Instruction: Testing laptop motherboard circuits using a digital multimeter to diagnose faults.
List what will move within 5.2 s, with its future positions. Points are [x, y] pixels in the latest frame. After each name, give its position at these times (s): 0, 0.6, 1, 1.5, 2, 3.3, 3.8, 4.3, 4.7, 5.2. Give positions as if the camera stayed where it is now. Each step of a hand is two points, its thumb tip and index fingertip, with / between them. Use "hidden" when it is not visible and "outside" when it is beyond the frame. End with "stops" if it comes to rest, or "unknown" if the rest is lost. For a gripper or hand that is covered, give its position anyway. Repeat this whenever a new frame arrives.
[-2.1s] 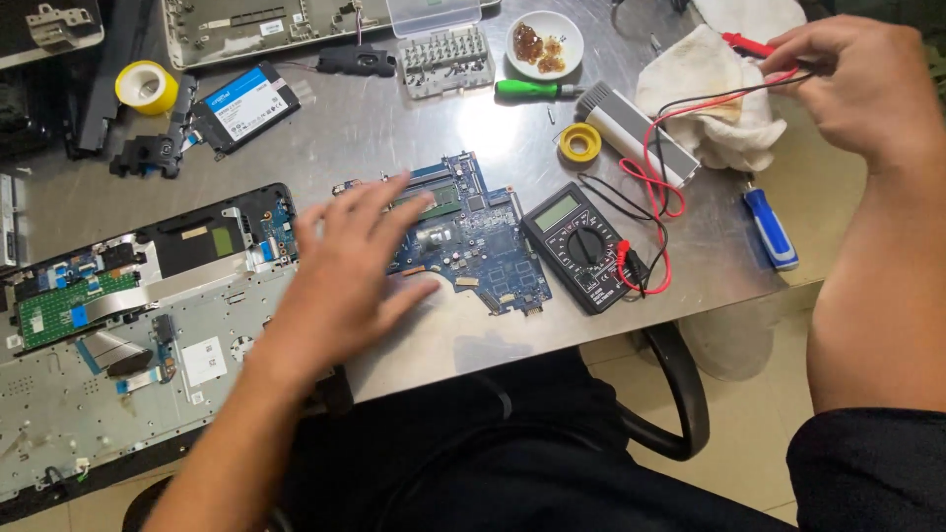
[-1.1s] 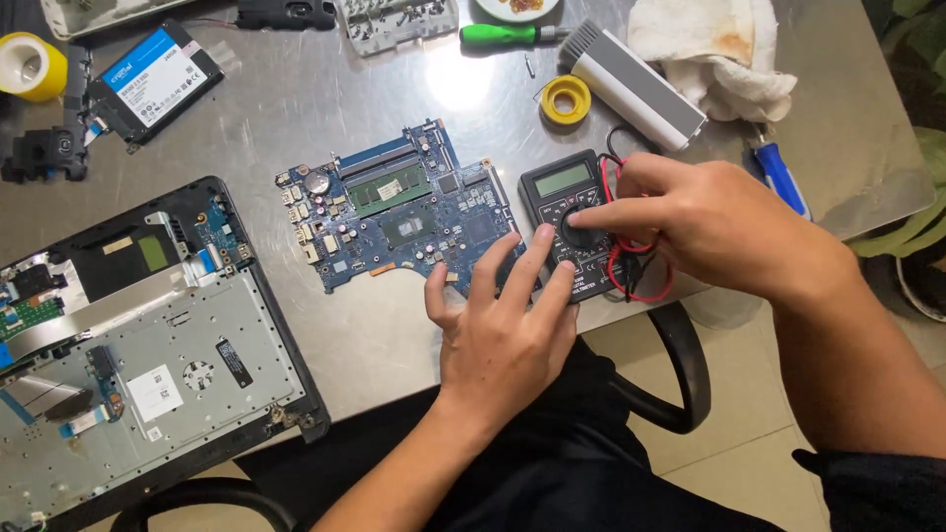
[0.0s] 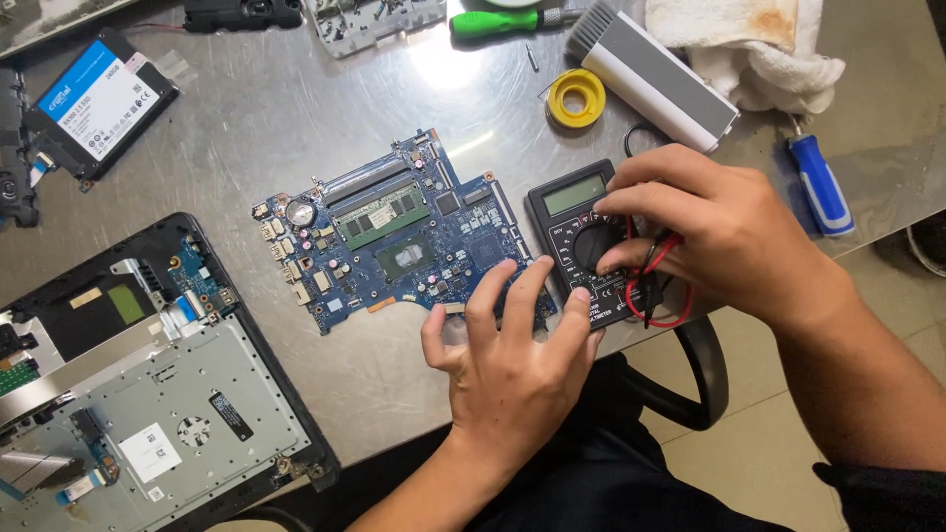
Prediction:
red multimeter probe: hidden hidden hidden hidden hidden hidden hidden hidden [512, 483] [490, 461]
black digital multimeter: [590, 244] [585, 248] [579, 245] [581, 246] [579, 244] [581, 247] [585, 247] [609, 241] stops
left hand: [587, 318]/[580, 304] [583, 309]/[579, 316] [582, 309]/[575, 321] [584, 320]/[574, 307] [579, 316]/[575, 306] [579, 328]/[573, 305] [579, 325]/[572, 303] [582, 345]/[568, 314] [494, 479]/[491, 464] [446, 448]/[452, 433]
right hand: [598, 255]/[609, 206] [578, 249]/[625, 249] [580, 232]/[615, 238] [578, 258]/[605, 220] [592, 251]/[592, 227] [614, 242]/[583, 236] unknown

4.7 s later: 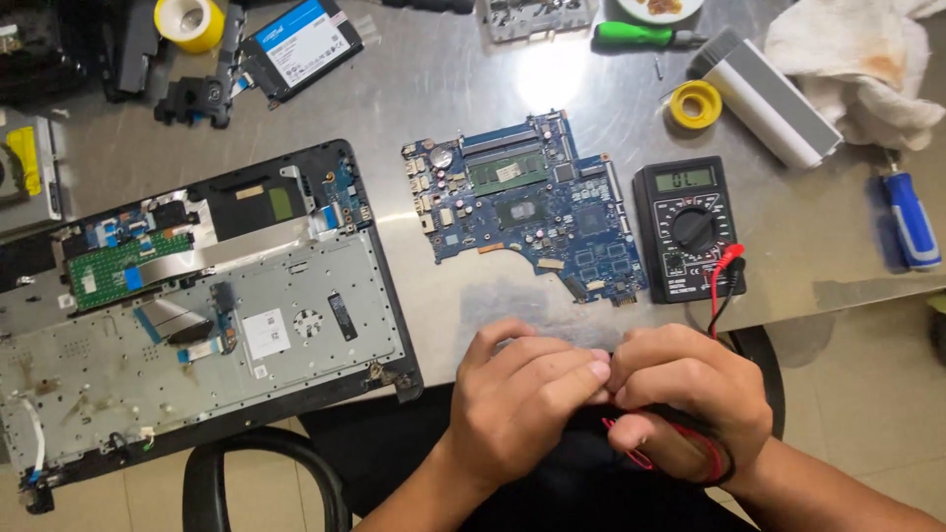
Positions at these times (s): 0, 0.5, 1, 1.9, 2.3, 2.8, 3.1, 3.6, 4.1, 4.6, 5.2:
red multimeter probe: [618, 396] [601, 372] [531, 353] [570, 298] [558, 336] [648, 357] [882, 232] outside [537, 399] outside [712, 287]
black multimeter probe: hidden hidden [656, 286] [633, 308] [569, 330] [546, 366] [480, 351] [529, 327] outside [412, 365] [511, 259]
left hand: [604, 387]/[604, 372] [558, 357]/[561, 350] [515, 321]/[510, 305] [557, 307]/[555, 265] [576, 344]/[579, 285] [586, 396]/[591, 336] [518, 350]/[521, 315] [581, 294]/[543, 310] unknown
right hand: [633, 437]/[626, 396] [621, 388]/[594, 359] [652, 287]/[652, 276] [650, 349]/[622, 343] [589, 350]/[567, 341] [601, 351]/[613, 344] [918, 245]/outside outside [549, 420]/[525, 371] outside [704, 289]/[652, 273]

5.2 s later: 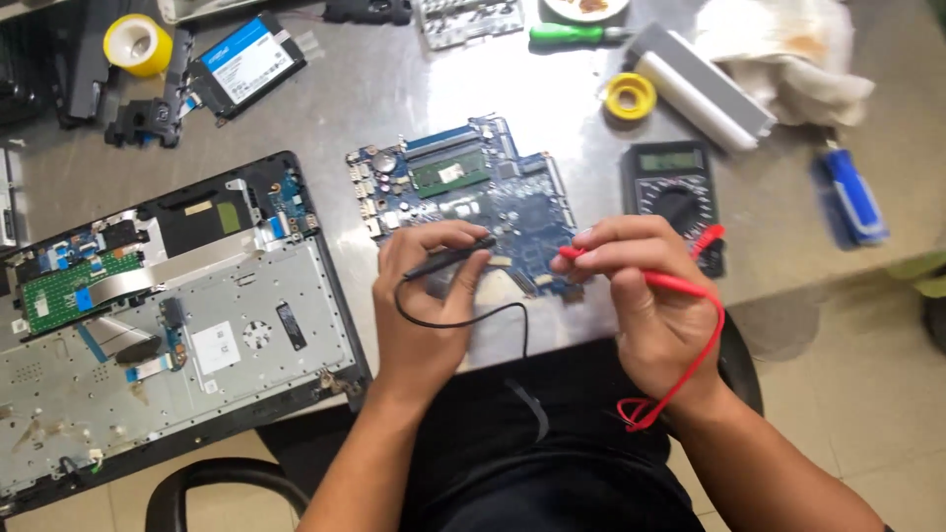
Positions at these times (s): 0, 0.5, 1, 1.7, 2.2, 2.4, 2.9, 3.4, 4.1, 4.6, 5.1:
red multimeter probe: [636, 272] [576, 242] [580, 239] [571, 243] [571, 243] [570, 243] [566, 245] stops
black multimeter probe: [446, 259] [454, 254] [464, 254] stops
left hand: [481, 245]/[467, 243] [485, 241]/[467, 240] [497, 238]/[480, 236] [496, 234]/[481, 234] [496, 235]/[482, 234] [495, 236]/[482, 235] [497, 235]/[484, 235] [494, 241]/[480, 242] stops
right hand: [624, 274]/[581, 263] [556, 237]/[564, 230] [555, 236]/[570, 236] [547, 242]/[559, 240] [545, 241]/[558, 240] [543, 241]/[556, 240] [540, 245]/[553, 242] stops

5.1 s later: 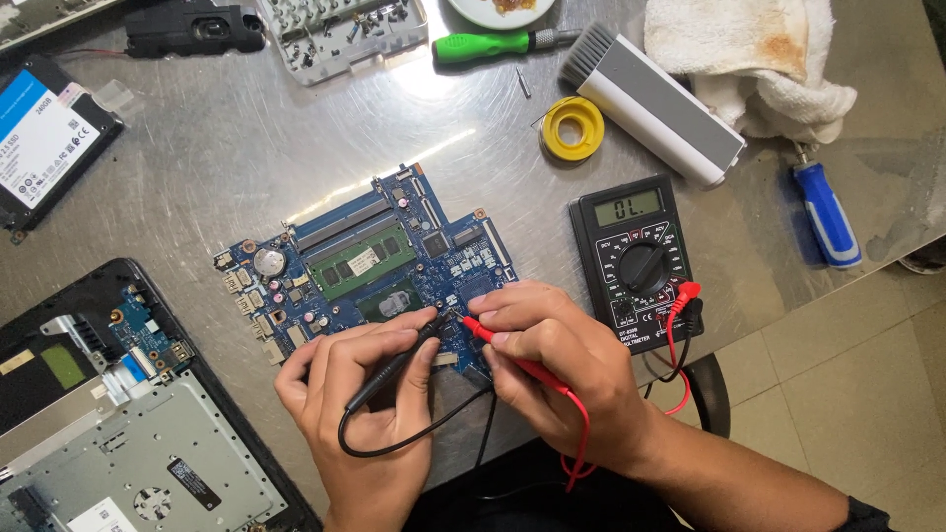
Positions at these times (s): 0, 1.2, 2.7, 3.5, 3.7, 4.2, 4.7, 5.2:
left hand: [429, 336]/[411, 345] [429, 335]/[413, 341] [431, 332]/[424, 324] [430, 332]/[421, 333] [431, 334]/[421, 339] stops

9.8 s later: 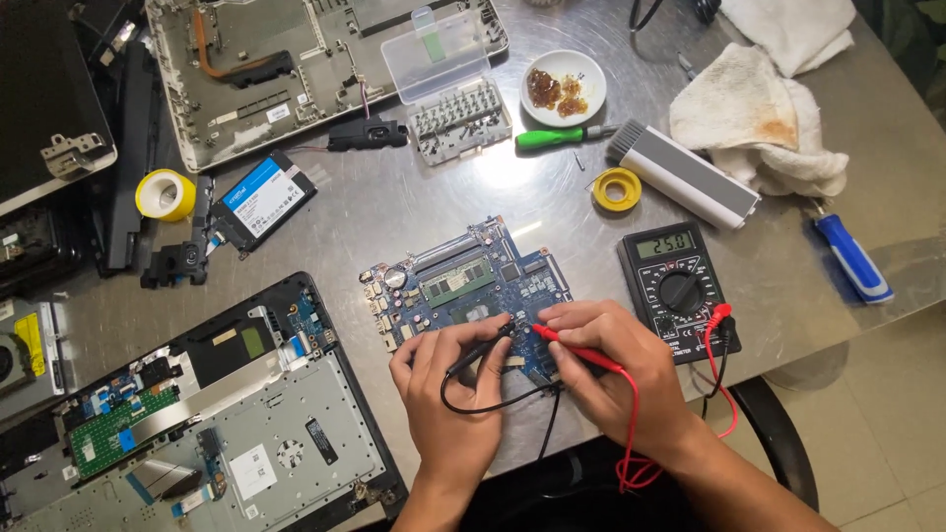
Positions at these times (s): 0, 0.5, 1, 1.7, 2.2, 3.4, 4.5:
red multimeter probe: [579, 350] [638, 383] [577, 344] [578, 372] [587, 412] [541, 285] [514, 281]
black multimeter probe: [479, 349] [424, 493] [330, 448] [292, 381] [351, 447] [503, 410] [497, 429]
blue laptop motherboard: [471, 301] [471, 301] [474, 303] [453, 324] [453, 340] stops
left hand: [505, 336]/[499, 332] [460, 464]/[439, 469] [355, 428]/[366, 401] [310, 363]/[317, 351] [379, 430]/[371, 420] [516, 401]/[508, 404] [510, 405]/[498, 431]
right hand: [554, 345]/[564, 347] [623, 367]/[583, 369] [519, 374]/[518, 332] [518, 384]/[520, 352] [544, 415]/[538, 370] [522, 296]/[518, 259] [500, 297]/[532, 203]

